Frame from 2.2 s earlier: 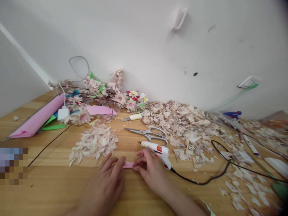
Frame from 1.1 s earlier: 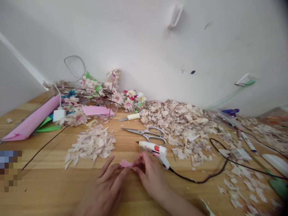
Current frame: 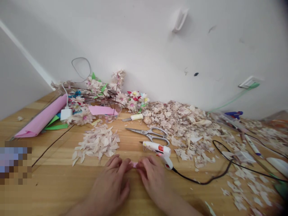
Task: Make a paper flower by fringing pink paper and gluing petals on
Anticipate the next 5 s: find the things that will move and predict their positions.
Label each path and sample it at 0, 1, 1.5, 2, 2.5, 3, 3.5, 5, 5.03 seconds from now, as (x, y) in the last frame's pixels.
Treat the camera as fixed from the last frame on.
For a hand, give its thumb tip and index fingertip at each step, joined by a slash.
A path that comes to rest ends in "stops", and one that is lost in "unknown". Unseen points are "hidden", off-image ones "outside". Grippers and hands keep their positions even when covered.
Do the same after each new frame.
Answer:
small fringed pink paper strip: (133, 164) (134, 161) (135, 154) (132, 155) (131, 154) (132, 162) (134, 163) (129, 163) (129, 163)
left hand: (123, 180)/(133, 166) (124, 170)/(131, 154) (118, 155)/(119, 148) (126, 163)/(121, 158) (124, 163)/(124, 154) (125, 160)/(128, 156) (130, 164)/(131, 158) (131, 165)/(135, 162) (131, 165)/(136, 164)
right hand: (142, 168)/(138, 169) (142, 165)/(136, 157) (143, 160)/(145, 153) (140, 162)/(143, 155) (140, 162)/(141, 157) (138, 164)/(135, 164) (139, 164)/(135, 167) (133, 168)/(133, 168) (134, 167)/(133, 168)

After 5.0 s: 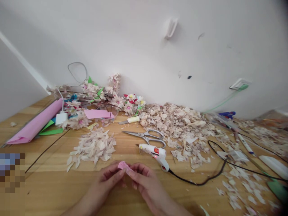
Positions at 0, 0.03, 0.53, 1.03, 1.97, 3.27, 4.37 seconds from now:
small fringed pink paper strip: (125, 167) (124, 166) (113, 156) (116, 162) (118, 160) (120, 161) (120, 161)
white hot glue gun: (154, 151) (154, 151) (154, 151) (154, 151) hidden (149, 169) (150, 170)
left hand: (126, 168)/(130, 166) (127, 168)/(131, 167) (115, 156)/(117, 154) (119, 160)/(116, 148) (121, 161)/(110, 146) (124, 163)/(113, 147) (123, 162)/(113, 146)
right hand: (128, 171)/(128, 172) (129, 170)/(129, 171) (135, 187)/(133, 167) (173, 157)/(171, 152) unknown

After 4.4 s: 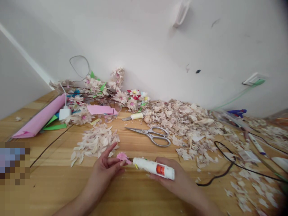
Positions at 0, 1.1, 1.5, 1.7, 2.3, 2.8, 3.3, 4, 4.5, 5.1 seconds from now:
small fringed pink paper strip: (124, 158) (122, 156) (120, 155) (120, 155) (120, 156) (119, 154) (118, 154) (123, 159) (123, 162) (124, 162)
white hot glue gun: (154, 168) (156, 168) (161, 162) (162, 164) (158, 166) (161, 157) (155, 148) stops
left hand: (127, 160)/(116, 143) (124, 157)/(114, 141) (122, 157)/(114, 141) (122, 156)/(115, 141) (123, 157)/(117, 142) (121, 156)/(116, 142) (119, 156)/(113, 143) (124, 162)/(118, 148) (128, 165)/(119, 151) (125, 166)/(116, 149)
right hand: (149, 174)/(152, 173) (152, 174)/(155, 174) (155, 169)/(156, 167) (155, 173)/(154, 167) (153, 176)/(153, 170) (155, 164)/(153, 160) (151, 155)/(153, 145) (126, 166)/(127, 160) (130, 167)/(130, 159) (131, 168)/(131, 163)

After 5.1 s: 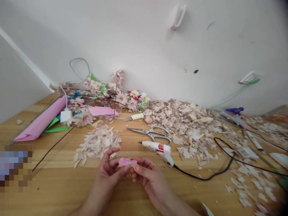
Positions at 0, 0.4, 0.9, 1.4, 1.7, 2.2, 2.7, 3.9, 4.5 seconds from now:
small fringed pink paper strip: (127, 162) (127, 164) (127, 166) (126, 164) (128, 167) (128, 166) (128, 168) (127, 170) (126, 174)
left hand: (129, 165)/(118, 149) (127, 166)/(117, 149) (129, 167)/(118, 150) (126, 166)/(117, 149) (127, 168)/(119, 150) (128, 167)/(123, 150) (130, 171)/(130, 168) (128, 171)/(127, 170) (126, 176)/(127, 175)
right hand: (134, 167)/(134, 162) (136, 166)/(136, 163) (136, 167)/(137, 164) (133, 172)/(131, 164) (128, 182)/(129, 166) (133, 172)/(131, 171) (135, 172)/(130, 172) (133, 173)/(132, 170) (137, 174)/(132, 173)

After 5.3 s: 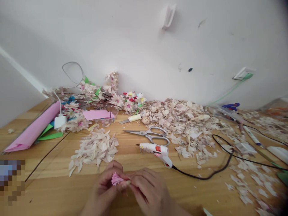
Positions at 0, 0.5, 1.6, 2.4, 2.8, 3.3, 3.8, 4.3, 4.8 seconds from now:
small fringed pink paper strip: (119, 179) (126, 162) (123, 164) (131, 158) (130, 159) (119, 169) (120, 171) (119, 170) (120, 176)
left hand: (125, 181)/(126, 181) (130, 178)/(134, 165) (126, 166)/(130, 174) (125, 171)/(121, 179) (123, 164)/(128, 169) (126, 167)/(132, 171) (129, 171)/(134, 173) (127, 171)/(129, 186) (130, 175)/(135, 177)
right hand: (133, 183)/(128, 187) (132, 168)/(130, 179) (130, 168)/(127, 185) (135, 164)/(129, 177) (135, 166)/(129, 178) (134, 166)/(127, 179) (131, 169)/(127, 174) (135, 166)/(133, 170) (134, 169)/(133, 174)

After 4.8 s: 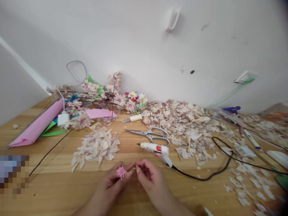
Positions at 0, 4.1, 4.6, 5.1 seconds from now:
small fringed pink paper strip: (122, 173) hidden (86, 157) (105, 155)
white hot glue gun: (156, 149) (168, 143) (164, 148) (164, 148)
right hand: (135, 167)/(134, 172) (165, 150)/(168, 144) (143, 159)/(146, 173) (119, 161)/(114, 164)

